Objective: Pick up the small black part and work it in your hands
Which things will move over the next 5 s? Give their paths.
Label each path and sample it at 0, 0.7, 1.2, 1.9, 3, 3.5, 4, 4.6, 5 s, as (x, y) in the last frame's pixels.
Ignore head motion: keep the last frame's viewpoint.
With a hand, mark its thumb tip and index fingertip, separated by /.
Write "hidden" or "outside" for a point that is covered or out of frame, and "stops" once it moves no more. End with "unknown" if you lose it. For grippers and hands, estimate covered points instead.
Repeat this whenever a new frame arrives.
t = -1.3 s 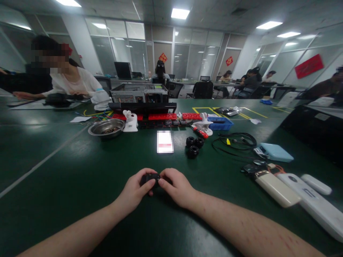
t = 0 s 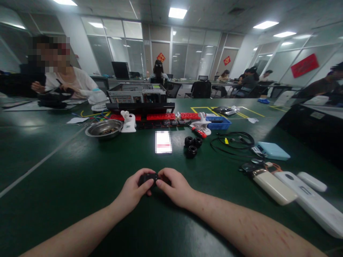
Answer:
right hand: (157, 183)/(159, 181) (156, 183)/(159, 181) (155, 186)/(158, 181) (155, 187)/(156, 178) (153, 192)/(158, 181) (155, 185)/(163, 189) (155, 184)/(160, 185) (156, 184)/(157, 180) (155, 185)/(159, 184)

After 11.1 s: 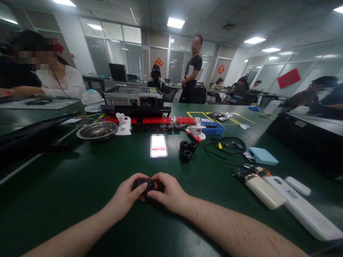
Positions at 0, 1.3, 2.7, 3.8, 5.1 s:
right hand: (148, 195)/(152, 186) (150, 189)/(153, 188) (149, 195)/(150, 183) (151, 187)/(152, 187) (151, 188)/(152, 186)

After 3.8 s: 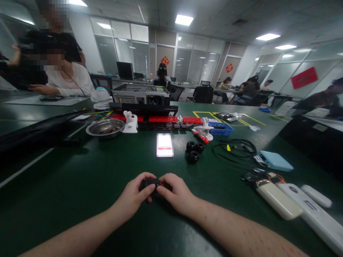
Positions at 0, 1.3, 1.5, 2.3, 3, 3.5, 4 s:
left hand: (154, 184)/(155, 180) (154, 184)/(155, 179) (154, 182)/(155, 179) (155, 184)/(156, 180) (155, 184)/(155, 179) (154, 183)/(154, 179) (154, 184)/(154, 170)
right hand: (158, 187)/(159, 188) (158, 188)/(159, 187) (157, 192)/(157, 182) (158, 187)/(159, 185) (158, 186)/(159, 189) (158, 189)/(158, 183) (159, 188)/(158, 178)

